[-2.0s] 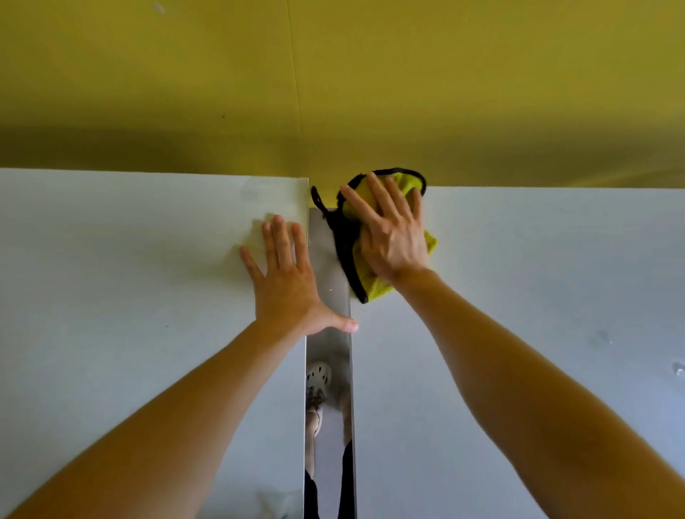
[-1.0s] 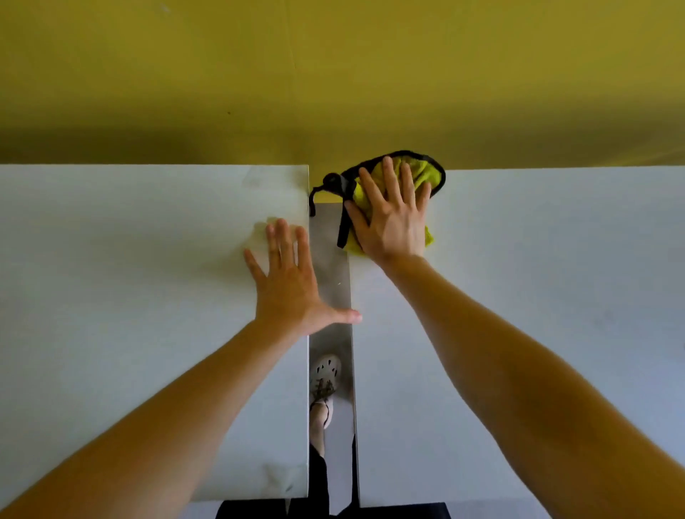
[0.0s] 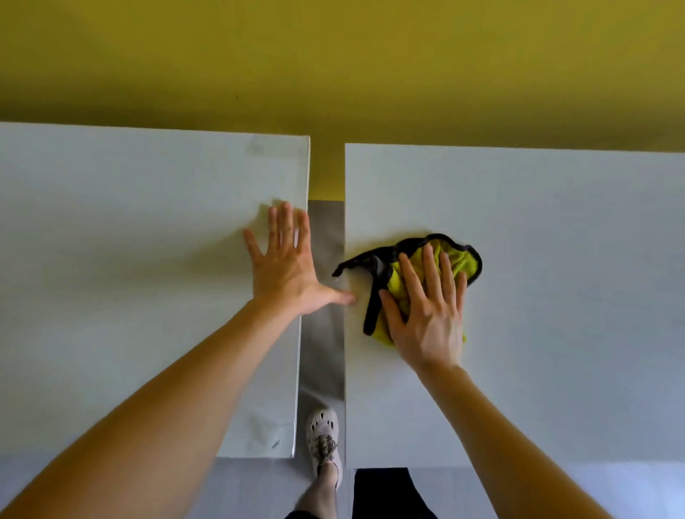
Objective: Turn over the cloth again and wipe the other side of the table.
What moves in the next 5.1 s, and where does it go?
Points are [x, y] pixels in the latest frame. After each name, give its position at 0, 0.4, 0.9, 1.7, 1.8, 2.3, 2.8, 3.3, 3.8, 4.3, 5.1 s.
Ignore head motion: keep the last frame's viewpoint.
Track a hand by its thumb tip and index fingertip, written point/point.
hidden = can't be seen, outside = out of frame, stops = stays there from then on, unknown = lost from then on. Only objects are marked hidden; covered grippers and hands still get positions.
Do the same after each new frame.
yellow cleaning cloth with black trim: [421, 285] [422, 261] [394, 238] [377, 408] [377, 371] [391, 402] [377, 402] [417, 323] [450, 215] [466, 190] [400, 290]
left hand: [361, 295]/[299, 207] [368, 333]/[299, 241] [357, 398]/[284, 298] [298, 395]/[283, 316] [297, 394]/[282, 316] [296, 392]/[280, 316] [287, 379]/[284, 320] [343, 270]/[334, 218] [353, 261]/[322, 172] [360, 250]/[297, 174] [286, 290]/[300, 207]
right hand: [389, 287]/[410, 254] [390, 257]/[411, 228] [355, 238]/[375, 207] [338, 417]/[351, 374] [338, 378]/[350, 338] [357, 412]/[369, 367] [338, 416]/[346, 368] [381, 328]/[392, 286] [416, 216]/[430, 183] [434, 178]/[460, 158] [366, 293]/[385, 258]

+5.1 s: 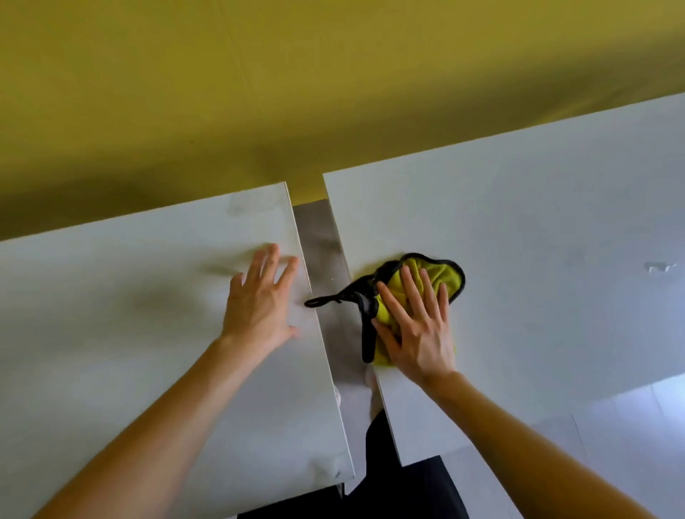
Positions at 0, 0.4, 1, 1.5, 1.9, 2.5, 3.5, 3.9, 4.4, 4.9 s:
yellow cleaning cloth with black trim: [408, 306] [371, 244] [527, 364] [586, 335] [493, 357] [505, 296] [544, 180] [530, 158] [432, 173] [614, 149]
left hand: [304, 333]/[295, 252] [292, 319]/[293, 256] [415, 356]/[427, 278] [435, 365]/[453, 263] [423, 344]/[464, 260] [441, 307]/[426, 254] [406, 239]/[392, 211] [408, 241]/[395, 209] [404, 240]/[386, 215] [493, 260]/[477, 233]
right hand: [377, 316]/[387, 279] [339, 252]/[347, 217] [489, 352]/[523, 319] [551, 330]/[571, 295] [472, 379]/[461, 336] [477, 316]/[467, 281] [513, 178]/[535, 143] [509, 159]/[513, 129] [410, 181]/[401, 152] [589, 143]/[591, 117]

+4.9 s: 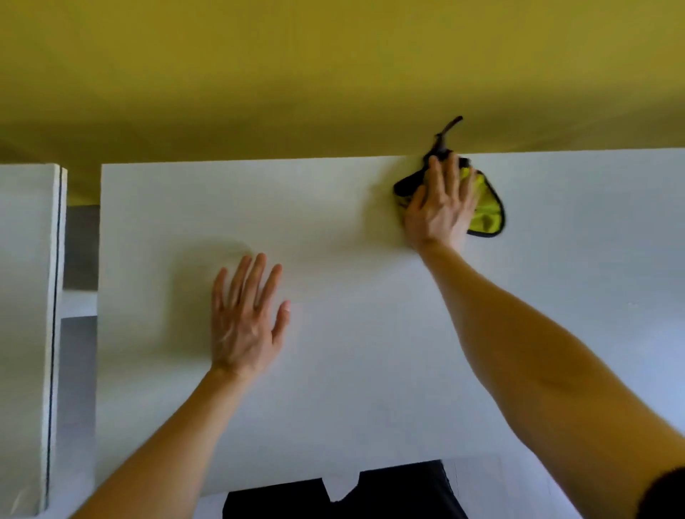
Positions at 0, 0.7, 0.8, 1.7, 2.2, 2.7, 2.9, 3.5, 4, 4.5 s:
yellow cleaning cloth with black trim: [448, 199] [413, 246] [378, 269] [525, 278] [518, 315] [486, 373] [440, 399] [423, 396] [542, 388] [623, 344]
left hand: [281, 296]/[271, 263] [318, 311]/[310, 280] [319, 311]/[308, 281] [312, 311]/[309, 280] [313, 312]/[311, 281] [314, 310]/[313, 281] [314, 311]/[313, 280] [317, 310]/[314, 278] [368, 311]/[378, 287] [446, 292]/[445, 267]
right hand: [422, 187]/[432, 160] [387, 248]/[389, 214] [345, 279]/[339, 246] [496, 272]/[517, 244] [493, 307]/[509, 280] [461, 360]/[477, 333] [416, 380]/[440, 355] [386, 383]/[407, 355] [510, 367]/[539, 348] [589, 333]/[611, 308]

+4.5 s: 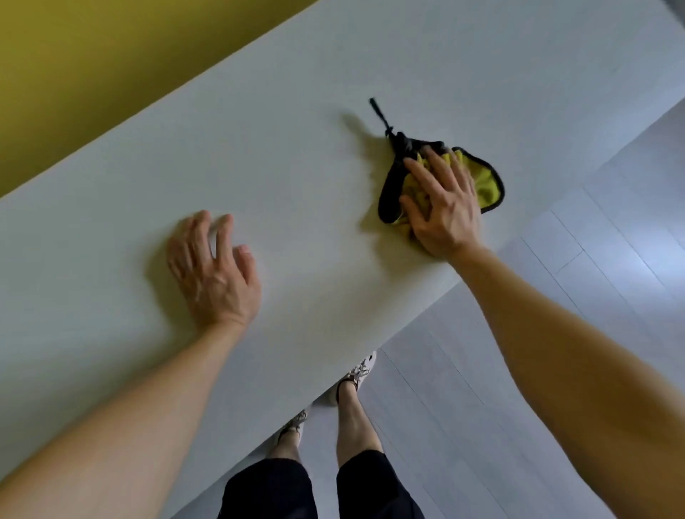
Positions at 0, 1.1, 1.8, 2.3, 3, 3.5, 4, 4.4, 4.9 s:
yellow cleaning cloth with black trim: [437, 186] [347, 146] [301, 167] [282, 140] [216, 159] [252, 110] [342, 43] [233, 115] [305, 118]
left hand: [232, 244]/[220, 219] [237, 247]/[207, 219] [237, 249]/[210, 222] [238, 253]/[206, 224] [238, 255]/[190, 232] [241, 255]/[203, 222] [240, 255]/[204, 225] [238, 254]/[202, 221] [260, 235]/[229, 204]
right hand: [403, 194]/[410, 158] [325, 168]/[307, 134] [276, 218]/[243, 168] [238, 165]/[233, 109] [183, 195]/[163, 158] [210, 129]/[221, 92] [295, 43]/[318, 19] [201, 142]/[190, 110] [266, 147]/[259, 111]

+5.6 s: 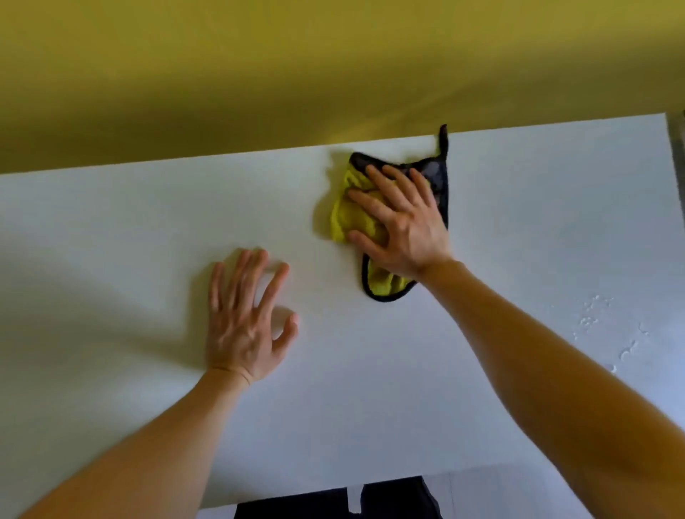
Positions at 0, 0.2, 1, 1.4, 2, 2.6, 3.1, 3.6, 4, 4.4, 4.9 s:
yellow cleaning cloth with black trim: [393, 218] [461, 178] [371, 293] [403, 278] [373, 337] [355, 397] [429, 413] [536, 427] [481, 430] [546, 395] [606, 343]
left hand: [291, 308]/[279, 263] [290, 308]/[278, 264] [283, 303]/[279, 262] [283, 303]/[279, 260] [282, 301]/[280, 262] [287, 307]/[290, 279] [291, 310]/[292, 280] [387, 346]/[382, 289] [457, 362]/[451, 266] [439, 375]/[449, 268] [443, 377]/[451, 269]
right hand: [350, 226]/[354, 184] [417, 161]/[440, 137] [328, 302]/[335, 264] [364, 270]/[383, 241] [334, 329]/[352, 298] [316, 384]/[339, 354] [401, 382]/[435, 368] [502, 392]/[536, 378] [444, 420]/[471, 386] [514, 367]/[541, 348] [571, 319]/[600, 297]

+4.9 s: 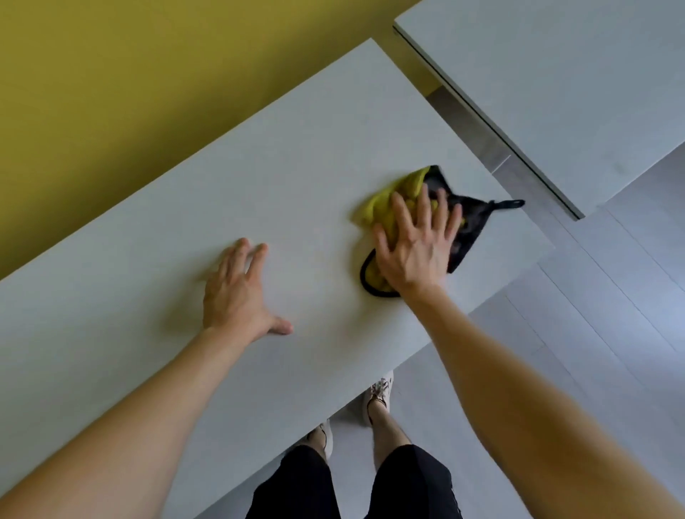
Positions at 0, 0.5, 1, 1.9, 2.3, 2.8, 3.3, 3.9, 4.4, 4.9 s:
yellow cleaning cloth with black trim: [418, 228] [410, 181] [375, 184] [253, 215] [310, 132] [351, 98] [363, 92] [403, 158] [426, 150] [400, 117]
left hand: [301, 328]/[259, 239] [286, 320]/[260, 233] [242, 289]/[197, 197] [242, 284]/[198, 201] [241, 284]/[192, 193] [242, 284]/[191, 191] [242, 285]/[195, 195] [322, 212]/[302, 115] [325, 211]/[306, 114] [326, 209]/[308, 111]
right hand: [377, 225]/[396, 196] [364, 186]/[378, 157] [341, 181]/[351, 152] [215, 231]/[213, 208] [276, 130]/[287, 110] [319, 94]/[332, 77] [329, 93]/[339, 72] [368, 161]/[375, 135] [397, 147]/[408, 125] [374, 112]/[385, 95]

